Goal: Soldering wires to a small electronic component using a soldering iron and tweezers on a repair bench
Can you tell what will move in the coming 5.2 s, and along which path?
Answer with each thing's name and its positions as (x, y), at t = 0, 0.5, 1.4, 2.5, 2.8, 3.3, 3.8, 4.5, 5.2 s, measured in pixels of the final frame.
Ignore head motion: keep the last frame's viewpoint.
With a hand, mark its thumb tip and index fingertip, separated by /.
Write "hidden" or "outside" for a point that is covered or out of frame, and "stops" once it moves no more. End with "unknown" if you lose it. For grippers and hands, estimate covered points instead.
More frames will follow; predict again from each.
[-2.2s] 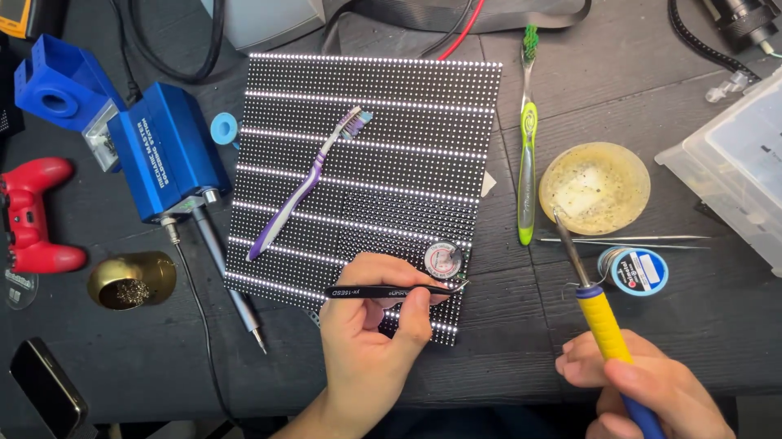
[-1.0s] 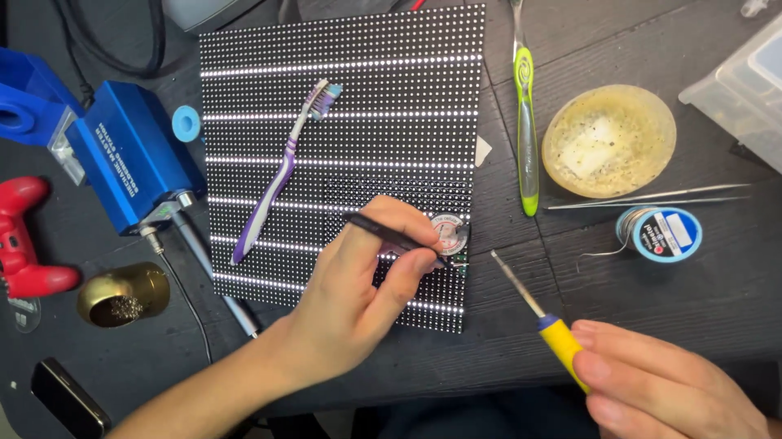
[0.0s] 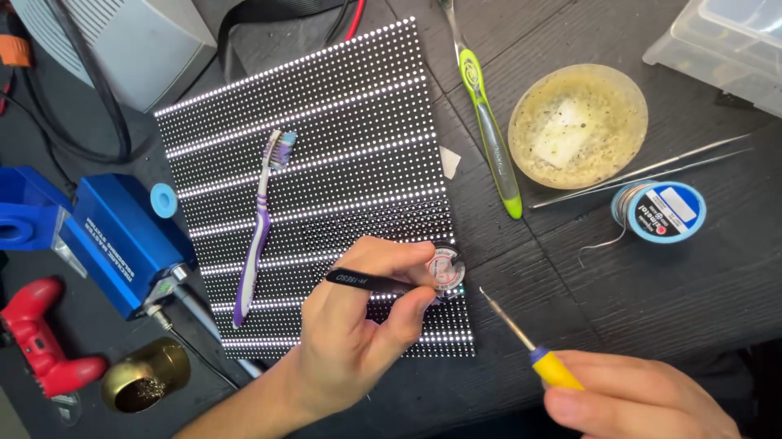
yellow and blue soldering iron: (556, 372) (550, 375) (532, 383) stops
black tweezers: (381, 284) (385, 290) (399, 283) stops
left hand: (421, 298)/(421, 253) (432, 293)/(422, 251) (442, 287)/(433, 243) (447, 283)/(437, 238) stops
right hand: outside/(559, 394) outside/(550, 395) (563, 429)/(528, 401) (554, 429)/(525, 396) (547, 426)/(524, 391) (552, 429)/(520, 397) (547, 422)/(521, 398) stops

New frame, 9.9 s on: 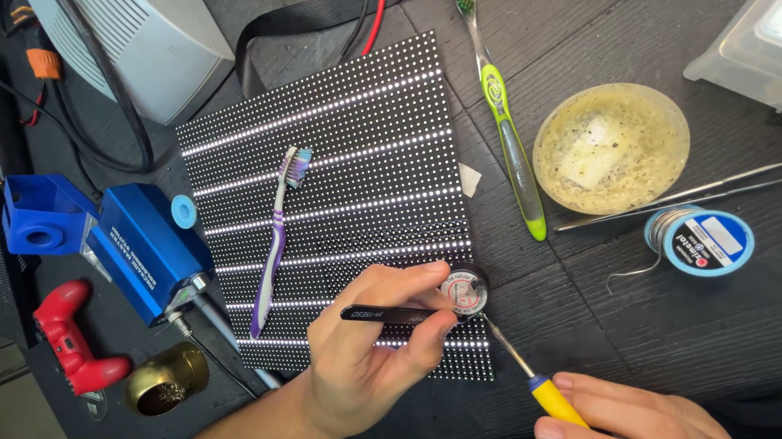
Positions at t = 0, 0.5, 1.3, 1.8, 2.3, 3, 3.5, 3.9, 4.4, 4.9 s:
right hand: outside/(542, 418) outside/(552, 407) outside/(547, 419) outside/(543, 419) outside/(541, 421) outside/(537, 420) outside/(537, 414) outside/(539, 415) outside/(552, 406) outside/(558, 403)

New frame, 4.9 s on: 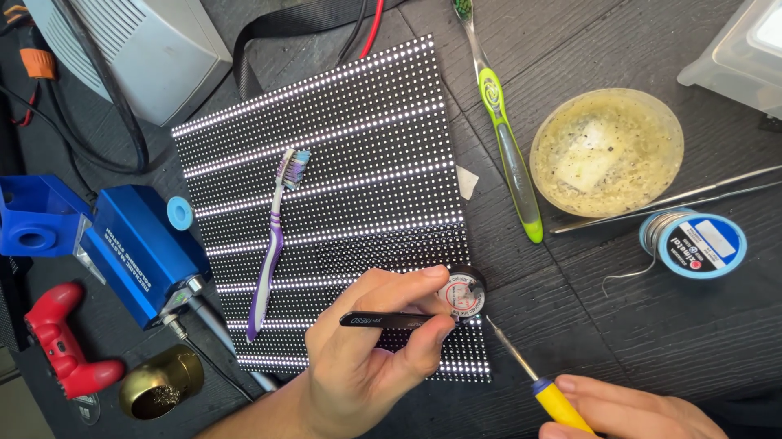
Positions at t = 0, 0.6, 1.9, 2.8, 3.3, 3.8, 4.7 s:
right hand: outside/(552, 404) outside/(536, 420) stops

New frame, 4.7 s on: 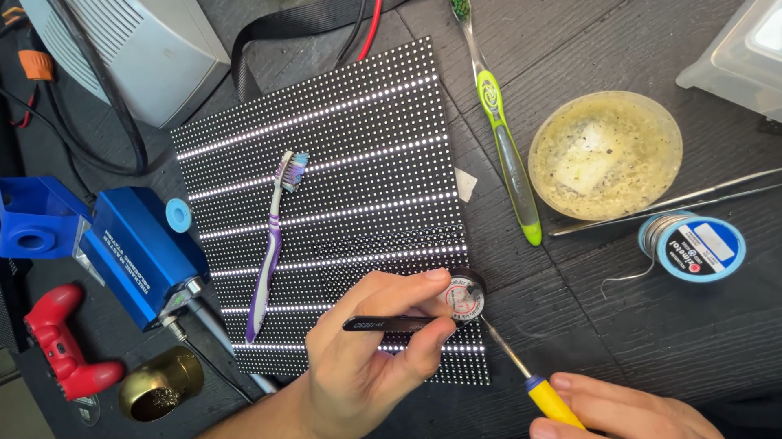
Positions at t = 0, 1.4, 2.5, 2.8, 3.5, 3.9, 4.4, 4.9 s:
yellow and blue soldering iron: (552, 402) (563, 400) (591, 418) outside outside outside (22, 273) (22, 273)
black tweezers: (398, 323) (390, 331) hidden hidden outside outside outside outside
left hand: (447, 326)/(438, 277) (440, 335)/(429, 285) outside outside outside outside outside outside
right hand: outside/(537, 417) outside/(551, 419) outside outside (751, 92)/(741, 123) (569, 410)/(547, 393) outside outside

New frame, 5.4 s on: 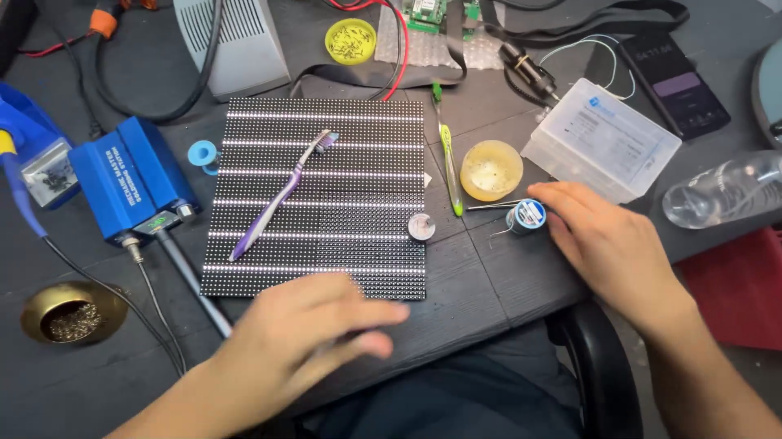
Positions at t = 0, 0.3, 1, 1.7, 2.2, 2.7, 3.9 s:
black tweezers: (348, 335) (359, 229) hidden hidden (355, 185) (366, 198) (372, 217)
long straight silver tweezers: (501, 204) (509, 201) (625, 275) (520, 268) (498, 271) (510, 261) (473, 258)
left hand: (380, 344)/(397, 315) (383, 232)/(396, 251) (382, 210)/(408, 201) (417, 227)/(421, 191) (375, 176)/(391, 203) (386, 211)/(380, 203) (387, 220)/(389, 205)
right hand: (554, 220)/(537, 187) (542, 226)/(533, 197) (582, 275)/(581, 260) (497, 286)/(496, 251) (463, 250)/(466, 238) (472, 240)/(471, 224) (450, 231)/(447, 225)

